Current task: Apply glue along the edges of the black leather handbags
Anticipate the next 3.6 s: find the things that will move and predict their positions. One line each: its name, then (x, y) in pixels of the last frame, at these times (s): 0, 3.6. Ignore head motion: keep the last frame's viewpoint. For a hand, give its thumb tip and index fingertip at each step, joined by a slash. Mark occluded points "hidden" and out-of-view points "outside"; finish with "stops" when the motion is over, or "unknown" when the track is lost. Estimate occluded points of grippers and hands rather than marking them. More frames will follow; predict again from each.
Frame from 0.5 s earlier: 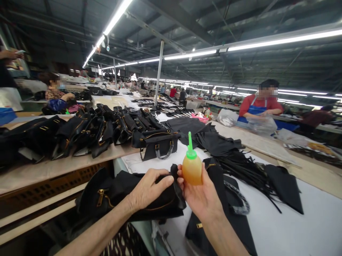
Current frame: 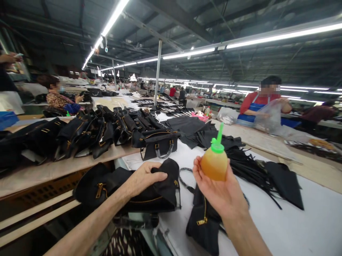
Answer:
glue squeeze bottle with green nozzle: (215, 163) (245, 195)
right hand: (219, 160)/(206, 156) (248, 206)/(249, 179)

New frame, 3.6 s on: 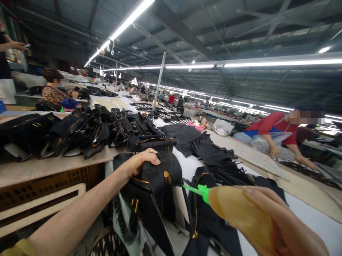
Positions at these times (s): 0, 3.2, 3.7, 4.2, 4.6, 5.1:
glue squeeze bottle with green nozzle: (238, 208) (247, 230) (252, 252) outside outside outside
black leather handbag with gold zipper: hidden (157, 200) (155, 203) (152, 208) (150, 214) (150, 223)
right hand: (240, 219)/(243, 191) (252, 240)/(247, 211) outside/(250, 235) outside/(251, 240) outside/(255, 247) outside/(254, 252)

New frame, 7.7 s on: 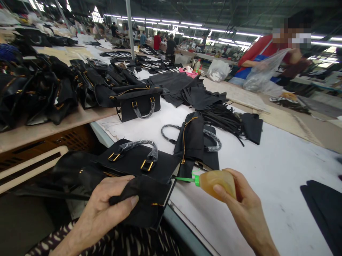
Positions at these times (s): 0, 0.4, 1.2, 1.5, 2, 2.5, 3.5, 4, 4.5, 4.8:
glue squeeze bottle with green nozzle: (216, 184) (218, 192) (221, 199) (220, 204) (220, 206) (222, 192) (220, 189) (221, 193) (219, 199) (219, 193)
right hand: (218, 183)/(222, 173) (218, 191)/(221, 179) (220, 194)/(224, 183) (219, 198)/(222, 186) (220, 199)/(222, 187) (223, 189)/(227, 180) (223, 186)/(226, 176) (221, 191)/(226, 179) (219, 193)/(220, 182) (223, 187)/(218, 177)

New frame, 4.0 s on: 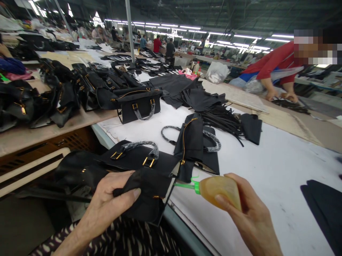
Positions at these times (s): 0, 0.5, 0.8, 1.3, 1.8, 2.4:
glue squeeze bottle with green nozzle: (219, 191) (217, 198) (217, 192) (217, 175) (215, 181) (217, 175)
black leather handbag with gold zipper: (126, 179) (125, 178) (123, 177) (120, 178) stops
left hand: (141, 190)/(137, 201) (138, 183)/(132, 196) (137, 178)/(132, 191) (139, 175)/(136, 188) stops
right hand: (219, 190)/(224, 178) (217, 192)/(219, 181) (221, 185)/(216, 177) (217, 179)/(225, 167) (214, 184)/(221, 172) (216, 177)/(223, 166)

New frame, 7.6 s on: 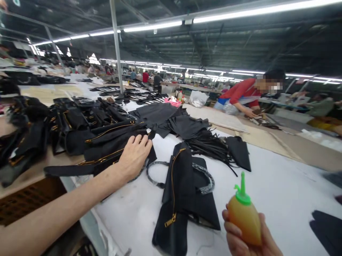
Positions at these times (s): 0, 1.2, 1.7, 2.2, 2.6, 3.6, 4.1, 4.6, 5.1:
glue squeeze bottle with green nozzle: (244, 217) outside outside outside outside outside outside (141, 224) (170, 224)
black leather handbag with gold zipper: (115, 151) (119, 159) stops
black leather handbag with gold zipper: (184, 192) outside outside outside outside hidden outside hidden outside
left hand: (146, 156)/(151, 149) (122, 238)/(122, 231) (110, 248)/(108, 232) outside outside/(149, 254) outside outside outside/(109, 252) outside
right hand: (252, 210)/(230, 204) outside outside outside outside/(214, 245) outside outside/(245, 242) (161, 192)/(118, 228) (178, 195)/(147, 203)

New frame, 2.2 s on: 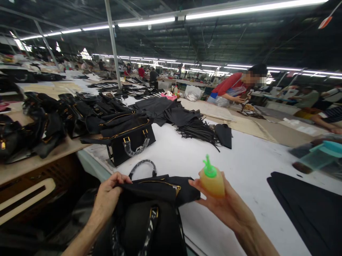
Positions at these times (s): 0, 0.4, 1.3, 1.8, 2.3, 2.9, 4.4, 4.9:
glue squeeze bottle with green nozzle: (212, 182) (198, 173) (183, 164) (218, 173) (150, 147) (164, 139) (155, 159) (147, 160)
black leather handbag with gold zipper: (149, 217) (139, 220) (133, 220) (133, 212) (131, 205) (124, 206) (110, 208) (112, 207)
left hand: (124, 189)/(121, 186) (147, 194)/(154, 179) (141, 190)/(142, 185) (131, 181)/(131, 171) (129, 178)/(132, 174) (127, 180)/(125, 175) (111, 184)/(110, 182) unknown
right hand: (222, 171)/(202, 174) (205, 163)/(190, 164) (194, 148)/(174, 153) (218, 165)/(206, 162) (160, 136)/(140, 144) (168, 128)/(153, 134) (152, 166)/(152, 142) (146, 168)/(143, 145)

